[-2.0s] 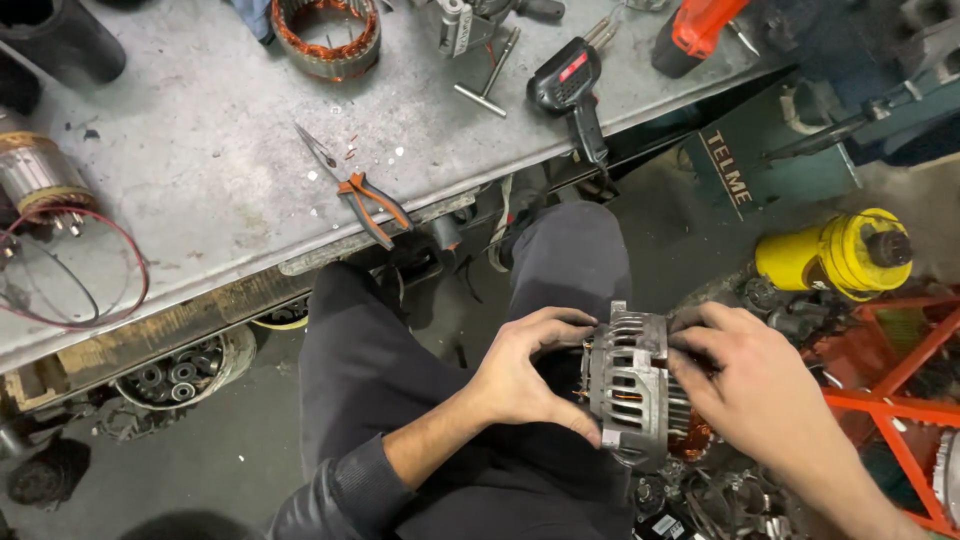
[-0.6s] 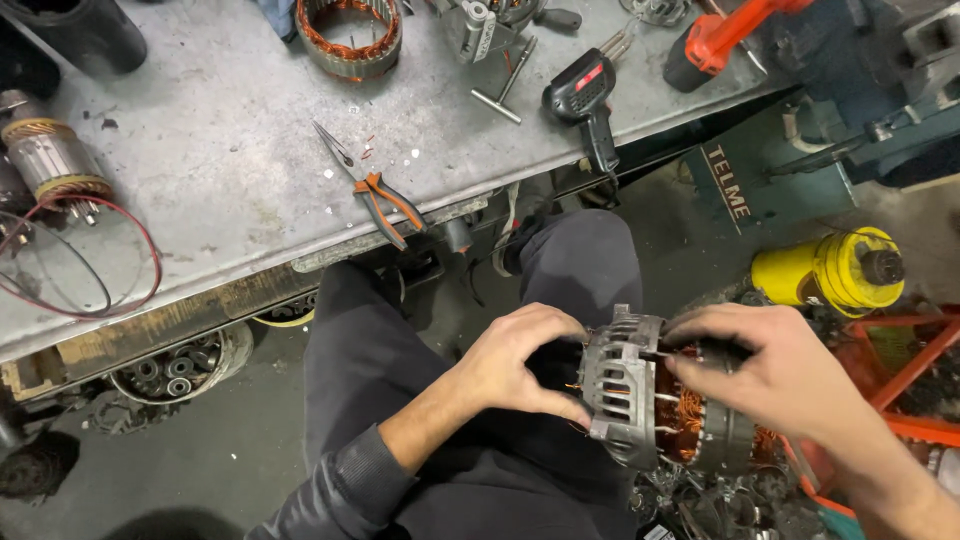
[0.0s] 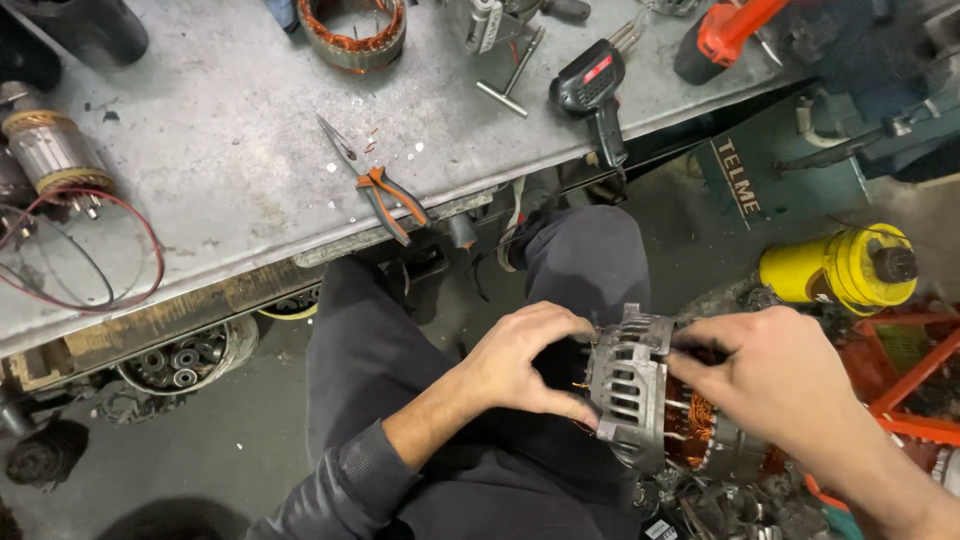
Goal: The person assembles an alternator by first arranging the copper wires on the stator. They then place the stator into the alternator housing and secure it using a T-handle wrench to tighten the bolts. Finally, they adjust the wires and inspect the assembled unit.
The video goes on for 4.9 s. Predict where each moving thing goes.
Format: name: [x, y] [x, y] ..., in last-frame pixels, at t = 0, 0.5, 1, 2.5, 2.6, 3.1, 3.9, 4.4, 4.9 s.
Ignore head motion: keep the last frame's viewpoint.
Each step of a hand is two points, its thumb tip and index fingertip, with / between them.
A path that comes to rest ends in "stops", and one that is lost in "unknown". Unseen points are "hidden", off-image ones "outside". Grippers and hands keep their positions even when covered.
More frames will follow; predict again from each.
slotted aluminum alternator housing: [627, 387] [629, 388] [632, 395] [642, 410] [643, 406] [510, 101] [440, 105] [446, 112] [457, 116]
stator with copper windings: [708, 420] [707, 422] [720, 421] [726, 449] [728, 448] [553, 150] [463, 153] [470, 179] hidden
left hand: [588, 425]/[591, 338] [590, 427]/[589, 336] [594, 429]/[587, 338] [604, 485]/[608, 351] [604, 476]/[602, 348] [462, 179]/[510, 2] [402, 157]/[430, 57] [484, 145]/[358, 66] [479, 161]/[393, 64]
right hand: [663, 361]/[679, 337] [665, 354]/[682, 331] [683, 360]/[687, 340] [691, 387]/[692, 383] [698, 387]/[696, 381] [557, 89]/[556, 78] [474, 124]/[473, 111] [489, 158]/[483, 148] [489, 171]/[490, 153]

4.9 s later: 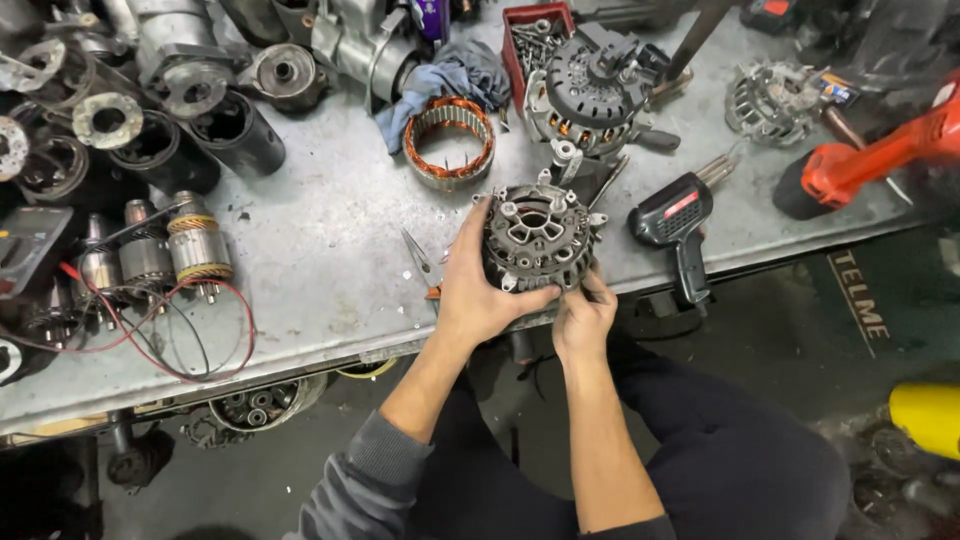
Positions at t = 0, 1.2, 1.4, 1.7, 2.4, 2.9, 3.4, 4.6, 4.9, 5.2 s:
slotted aluminum alternator housing: [537, 235] [536, 236] [539, 236] [525, 224] [540, 220] [539, 219] [537, 212] stops
black-handled screwdriver: [650, 138] [650, 138] [650, 138] [650, 138] [647, 155] [657, 149] [606, 164] [569, 152] [567, 147] [570, 169]
left hand: [552, 292]/[481, 197] [545, 295]/[481, 193] [546, 295]/[485, 193] [511, 283]/[496, 171] [564, 273]/[489, 175] [562, 269]/[491, 172] stops
right hand: [565, 280]/[568, 264] [603, 265]/[616, 254] [625, 230]/[629, 217] [654, 170]/[654, 147] [651, 167]/[672, 139] [671, 114]/[673, 104] [607, 145]/[608, 133] [537, 179]/[560, 125] [552, 151]/[572, 130] [558, 131]/[553, 150]

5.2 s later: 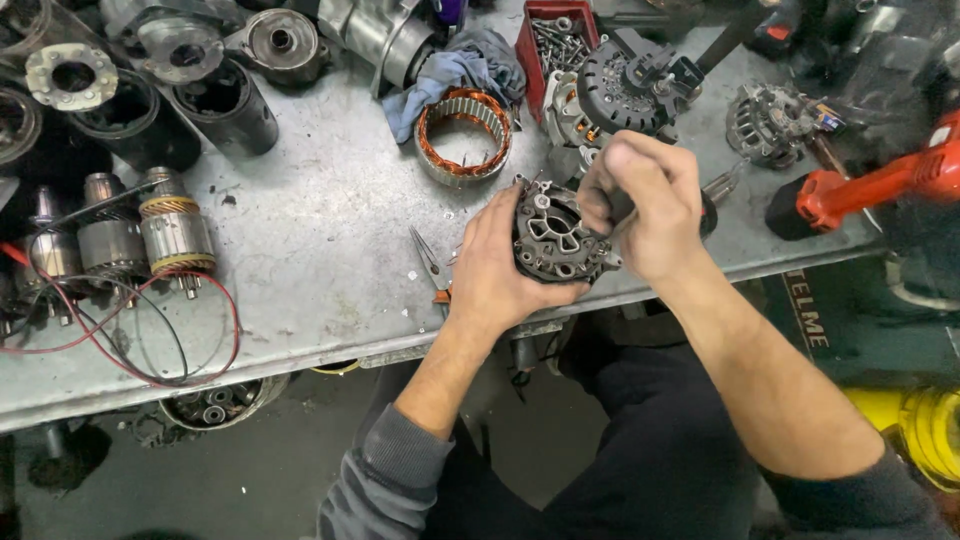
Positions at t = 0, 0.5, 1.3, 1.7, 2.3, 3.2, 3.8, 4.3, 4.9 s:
black-handled screwdriver: [615, 202] [612, 185] [708, 277] [641, 316] [639, 299] [642, 307] [611, 300] [618, 301] [659, 233]
left hand: [579, 289]/[514, 182] [579, 293]/[513, 181] [575, 305]/[512, 188] [570, 302]/[511, 187] [568, 296]/[511, 189] [568, 303]/[502, 186] [568, 291]/[497, 188] [565, 303]/[510, 192] [566, 304]/[508, 196]
right hand: [607, 161]/[596, 179] [617, 112]/[609, 182] [708, 308]/[757, 296] [629, 334]/[635, 303] [631, 304]/[647, 288] [628, 316]/[655, 296] [604, 303]/[629, 316] [611, 293]/[639, 308] [646, 237]/[660, 229]

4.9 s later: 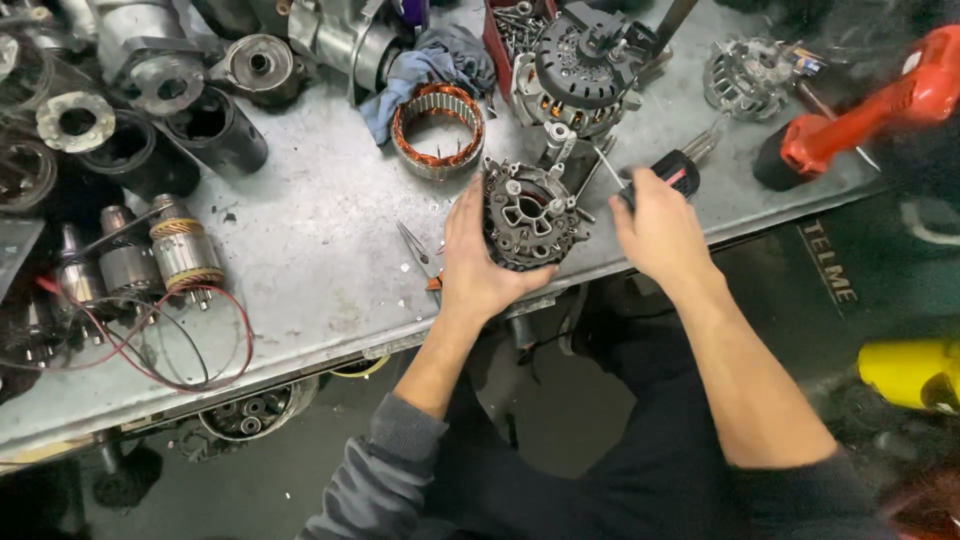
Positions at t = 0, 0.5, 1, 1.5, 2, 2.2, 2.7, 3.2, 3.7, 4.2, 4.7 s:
slotted aluminum alternator housing: [531, 218] [526, 214] [505, 220] [516, 224] [532, 217] [530, 221] stops
black-handled screwdriver: [624, 189] [605, 187] [568, 201] [554, 163] [628, 201] [620, 258] [600, 164] [575, 312] [548, 321] [526, 307] [544, 315]
left hand: [548, 271]/[476, 174] [548, 277]/[471, 174] [558, 274]/[439, 212] [546, 284]/[472, 201] [541, 295]/[452, 202] [537, 285]/[456, 200] [540, 291]/[470, 192] stops
right hand: [618, 196]/[631, 187] [610, 203]/[618, 187] [567, 271]/[562, 259] [568, 244]/[570, 243] [615, 237]/[624, 219] [611, 288]/[621, 271] [591, 219]/[588, 190] [584, 338]/[585, 323] [566, 321]/[552, 313] [547, 312]/[542, 308] [549, 331]/[541, 326]

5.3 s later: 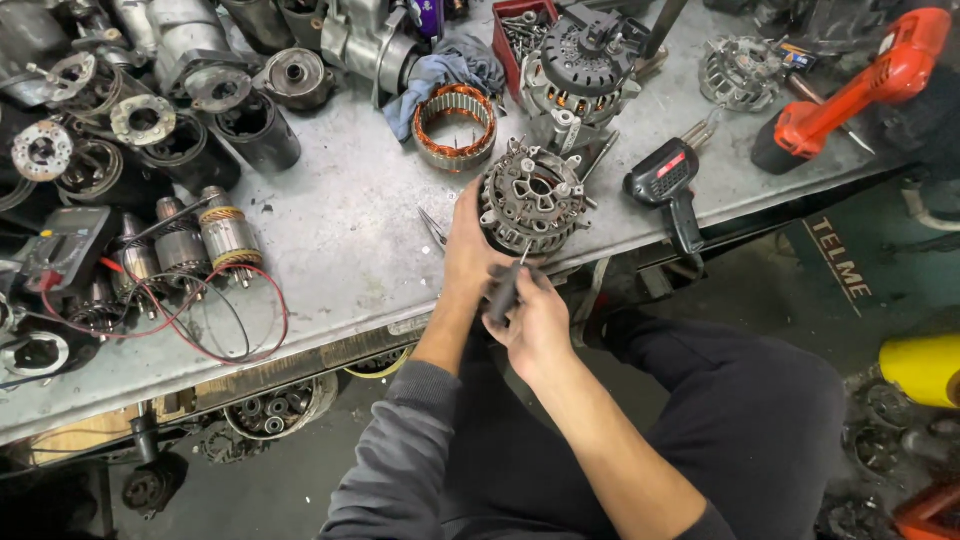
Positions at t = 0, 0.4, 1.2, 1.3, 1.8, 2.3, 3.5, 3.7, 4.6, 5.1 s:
slotted aluminum alternator housing: [533, 197] [534, 196] [528, 192] [525, 195] [529, 198] [741, 337] [764, 431] [759, 422] [761, 429] [753, 420]
stator with copper windings: hidden hidden hidden [532, 237] [576, 231] [860, 368] [825, 481] [820, 476] [789, 487] [791, 482]
black-handled screwdriver: [507, 288] [494, 292] [597, 181] stops
left hand: [533, 254]/[477, 175] [535, 255]/[476, 172] [484, 188]/[462, 177] [476, 181]/[463, 179] [461, 199]/[508, 185] [620, 306]/[738, 311] [754, 417]/[737, 396] [745, 401]/[730, 381] [766, 428]/[759, 407] [748, 426]/[747, 406]
right hand: [527, 270]/[517, 268] [518, 260]/[507, 260] [588, 179]/[596, 170] [585, 178]/[587, 188] [589, 169]/[586, 146] [813, 407]/[819, 327] [797, 527]/[772, 412] [806, 522]/[778, 407] [739, 404]/[718, 390] [746, 412]/[725, 393]

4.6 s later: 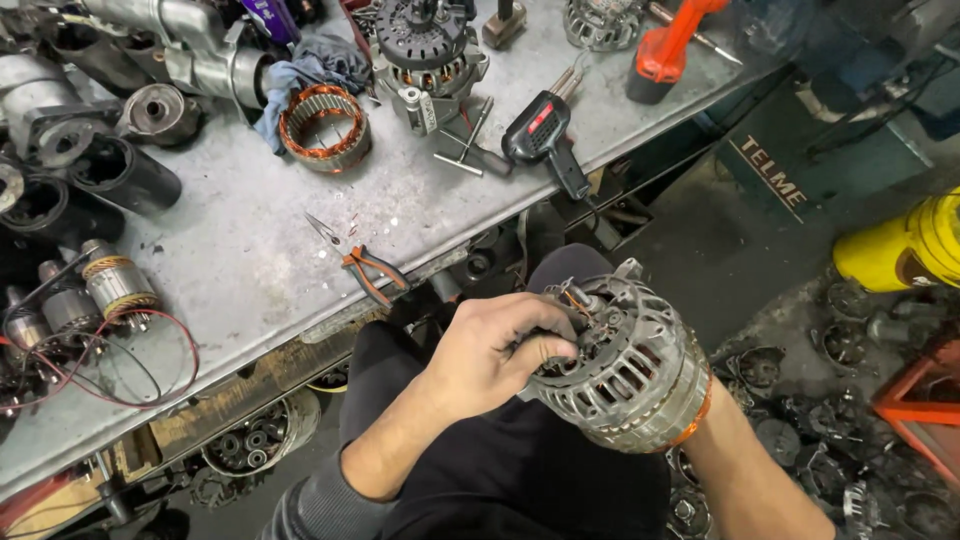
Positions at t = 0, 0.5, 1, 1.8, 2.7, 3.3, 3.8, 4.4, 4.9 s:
slotted aluminum alternator housing: [612, 354] [609, 347] [611, 346] [607, 340] [602, 333] [601, 340] [575, 337] [588, 340] [579, 324]
stator with copper windings: [672, 402] [678, 398] [683, 394] [686, 384] [675, 366] [673, 364] [648, 355] [658, 358] [648, 347]
left hand: [571, 350]/[564, 332] [563, 353]/[556, 334] [560, 343]/[556, 319] [556, 335]/[550, 320] [557, 361]/[552, 329] [563, 361]/[554, 330] [524, 397]/[561, 268] [542, 396]/[558, 290] [557, 373]/[568, 243]
right hand: [617, 336]/[599, 328] [630, 342]/[612, 330] [626, 340]/[603, 327] [639, 334]/[618, 318] [677, 408]/[635, 320] [652, 404]/[625, 330] [633, 384]/[613, 318] [661, 391]/[606, 309] [668, 342]/[681, 277]

